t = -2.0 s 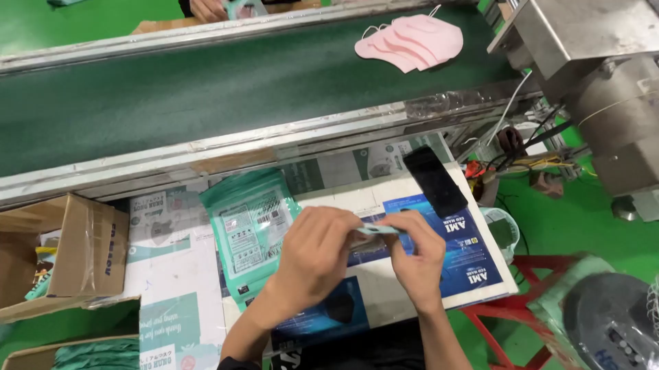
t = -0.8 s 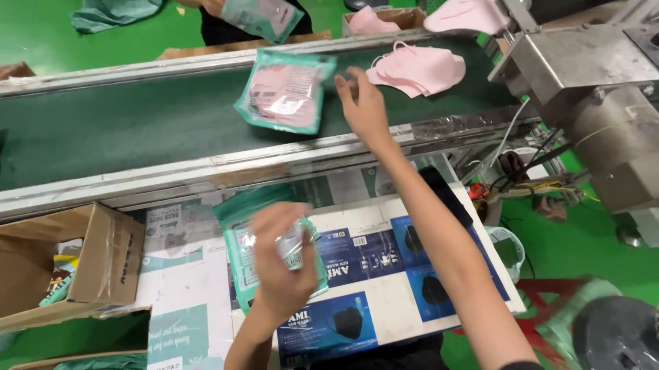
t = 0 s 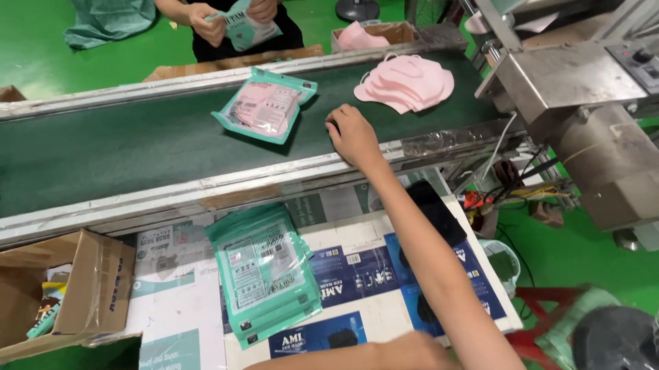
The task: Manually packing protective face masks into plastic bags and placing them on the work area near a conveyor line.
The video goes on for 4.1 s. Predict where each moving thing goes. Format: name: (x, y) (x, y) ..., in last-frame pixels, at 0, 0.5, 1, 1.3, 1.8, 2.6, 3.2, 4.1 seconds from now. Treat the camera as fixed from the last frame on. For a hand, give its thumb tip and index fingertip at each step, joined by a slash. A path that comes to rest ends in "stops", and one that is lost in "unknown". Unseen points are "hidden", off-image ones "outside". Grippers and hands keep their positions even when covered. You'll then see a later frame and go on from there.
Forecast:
stack of pink face masks: (407, 83) (407, 83) (301, 109) (321, 215) (363, 269) (373, 283) (424, 255) (398, 351)
teal plastic mask bag: (266, 275) (266, 275) (266, 275) (266, 275) (266, 275) (266, 275) (266, 275) (318, 255)
left hand: (437, 364)/(454, 360) (448, 343)/(452, 341) (425, 299)/(431, 299) (332, 244)/(306, 205) (371, 304)/(367, 281) (377, 307)/(360, 265) (288, 306)/(286, 285) (316, 295)/(332, 268)
right hand: (328, 125)/(331, 123) (323, 129)/(326, 121) (313, 122)/(302, 98) (348, 226)/(347, 205) (375, 294)/(401, 249) (380, 307)/(382, 271) (418, 276)/(428, 249) (403, 353)/(381, 326)

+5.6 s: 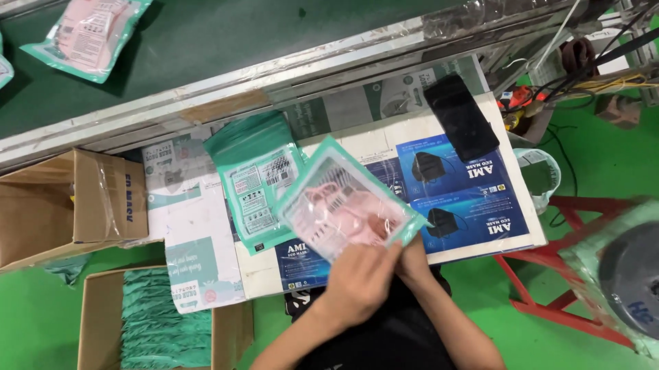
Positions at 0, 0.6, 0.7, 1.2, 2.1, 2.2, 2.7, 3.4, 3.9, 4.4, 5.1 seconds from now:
stack of pink face masks: (348, 218) hidden hidden hidden hidden hidden hidden (348, 237) (60, 54) stops
teal plastic mask bag: (348, 206) (369, 247) (375, 251) (431, 300) (400, 260) (399, 259) (395, 250) (350, 231) (69, 54) stops
left hand: (389, 264)/(397, 240) (381, 259)/(377, 233) (384, 271)/(382, 228) (414, 289)/(419, 282) (366, 283)/(373, 254) (359, 277)/(363, 250) (348, 278)/(353, 253) (291, 229)/(285, 220) (289, 215)/(250, 190) (269, 205)/(241, 178) (263, 208)/(249, 208)
right hand: (375, 229)/(375, 223) (384, 265)/(385, 232) (402, 279)/(398, 258) (439, 298)/(440, 273) (420, 259)/(412, 240) (416, 257)/(403, 238) (419, 245)/(413, 227) (400, 224)/(399, 218) outside (339, 23)/outside (335, 23)/outside

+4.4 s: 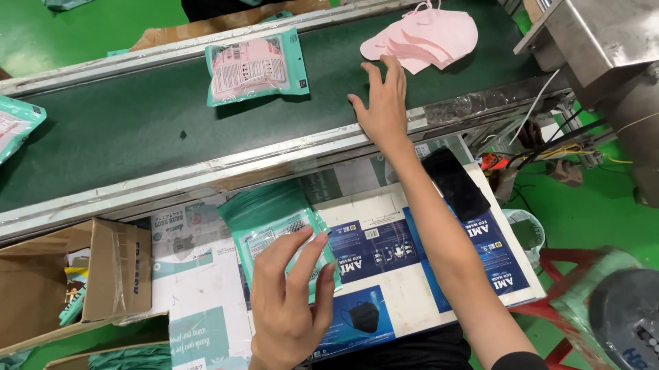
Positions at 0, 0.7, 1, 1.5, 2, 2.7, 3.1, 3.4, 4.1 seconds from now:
stack of pink face masks: (422, 40) (422, 40) (386, 44) (293, 65) (284, 161) (416, 260) (413, 273) (415, 262) (436, 275)
left hand: (329, 260)/(318, 236) (333, 263)/(329, 263) (339, 242)/(323, 238) (251, 193)/(238, 185) (286, 178)/(274, 157) (409, 276)/(389, 231) (413, 286)/(407, 253) (411, 296)/(405, 261) (311, 316)/(309, 289)
right hand: (352, 98)/(365, 64) (348, 97)/(361, 70) (345, 100)/(362, 59) (274, 107)/(291, 53) (323, 194)/(298, 163) (428, 270)/(456, 217) (411, 289)/(418, 246) (414, 280)/(415, 247) (441, 289)/(446, 260)

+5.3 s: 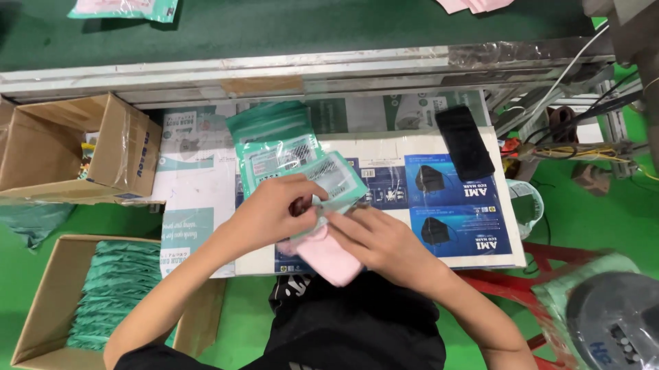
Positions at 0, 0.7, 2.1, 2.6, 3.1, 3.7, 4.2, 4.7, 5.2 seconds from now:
stack of pink face masks: (329, 255) (401, 198) (360, 207) hidden hidden hidden (339, 189) (296, 16) outside
teal plastic mask bag: (324, 187) (330, 174) (368, 219) (427, 228) (418, 217) (374, 192) (348, 182) (296, 8) outside
left hand: (313, 213)/(323, 197) (339, 196)/(349, 172) (386, 243)/(397, 226) (410, 227)/(421, 213) (401, 218)/(416, 197) (345, 187)/(347, 168) (282, 153)/(282, 131) (176, 120)/(120, 114) (253, 121)/(231, 86)
right hand: (356, 248)/(334, 225) (402, 217)/(408, 199) (391, 228)/(394, 208) (437, 230)/(436, 211) (432, 227)/(431, 205) (404, 201)/(404, 186) (387, 186)/(386, 171) (328, 45)/(335, 23) (366, 5)/outside

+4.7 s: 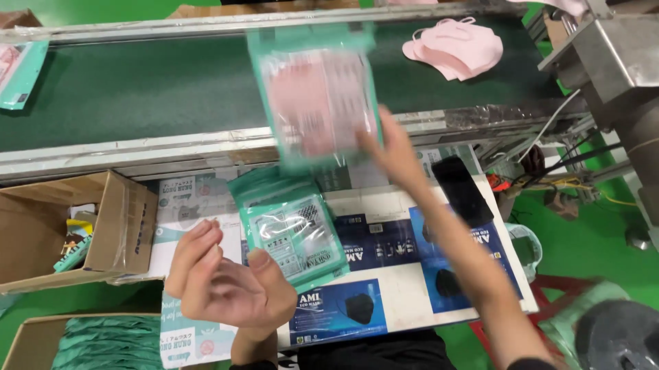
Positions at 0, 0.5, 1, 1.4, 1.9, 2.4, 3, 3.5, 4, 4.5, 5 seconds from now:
stack of pink face masks: (314, 101) (169, 83) stops
teal plastic mask bag: (314, 95) (169, 81) stops
stack of pink face masks: (455, 48) (455, 48) (455, 48) (426, 54) (360, 63) (344, 52) (326, 57) (400, 86) (381, 230) (377, 255) (401, 268)
left hand: (256, 243)/(213, 254) (314, 225)/(308, 205) (339, 211)/(345, 184) (340, 212)/(343, 185) (342, 216)/(347, 190) (337, 209)/(337, 184) (331, 205)/(331, 182) (367, 180)/(336, 140) (394, 274)/(393, 242) (366, 273)/(368, 256) (441, 308)/(418, 252)
right hand: (356, 133)/(359, 112) (374, 88)/(391, 48) (376, 86)/(393, 49) (374, 86)/(398, 40) (345, 93)/(379, 41) (339, 84)/(360, 40) (337, 69)/(326, 35) (393, 127)/(409, 84) (407, 279)/(403, 229) (447, 277)/(483, 250) (431, 292)/(450, 241)

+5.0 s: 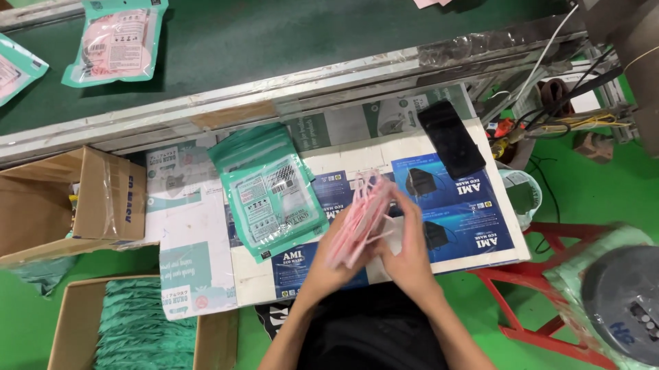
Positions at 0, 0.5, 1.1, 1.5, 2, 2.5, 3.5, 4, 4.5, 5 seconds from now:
stack of pink face masks: (360, 221) (368, 217) (362, 229) (365, 222) (441, 206) (350, 303) (415, 281) (410, 269) (384, 272) (351, 259)
teal plastic mask bag: (269, 192) (269, 192) (269, 192) (269, 192) (269, 192) (283, 196) (314, 235) (333, 242) (348, 223) (358, 234)
left hand: (381, 256)/(361, 202) (373, 252)/(330, 192) (372, 243)/(353, 200) (359, 255)/(349, 232) (282, 243)/(282, 222) (289, 244)/(291, 229) (373, 278)/(371, 260) (369, 286)/(368, 275) (359, 294)/(367, 283) (356, 312)/(373, 306)
right hand: (381, 243)/(397, 191) (376, 248)/(392, 203) (376, 252)/(376, 211) (382, 249)/(388, 223) (437, 223)/(449, 201) (373, 305)/(355, 283) (407, 289)/(417, 258) (406, 287)/(409, 259) (391, 284)/(404, 263) (371, 286)/(381, 263)

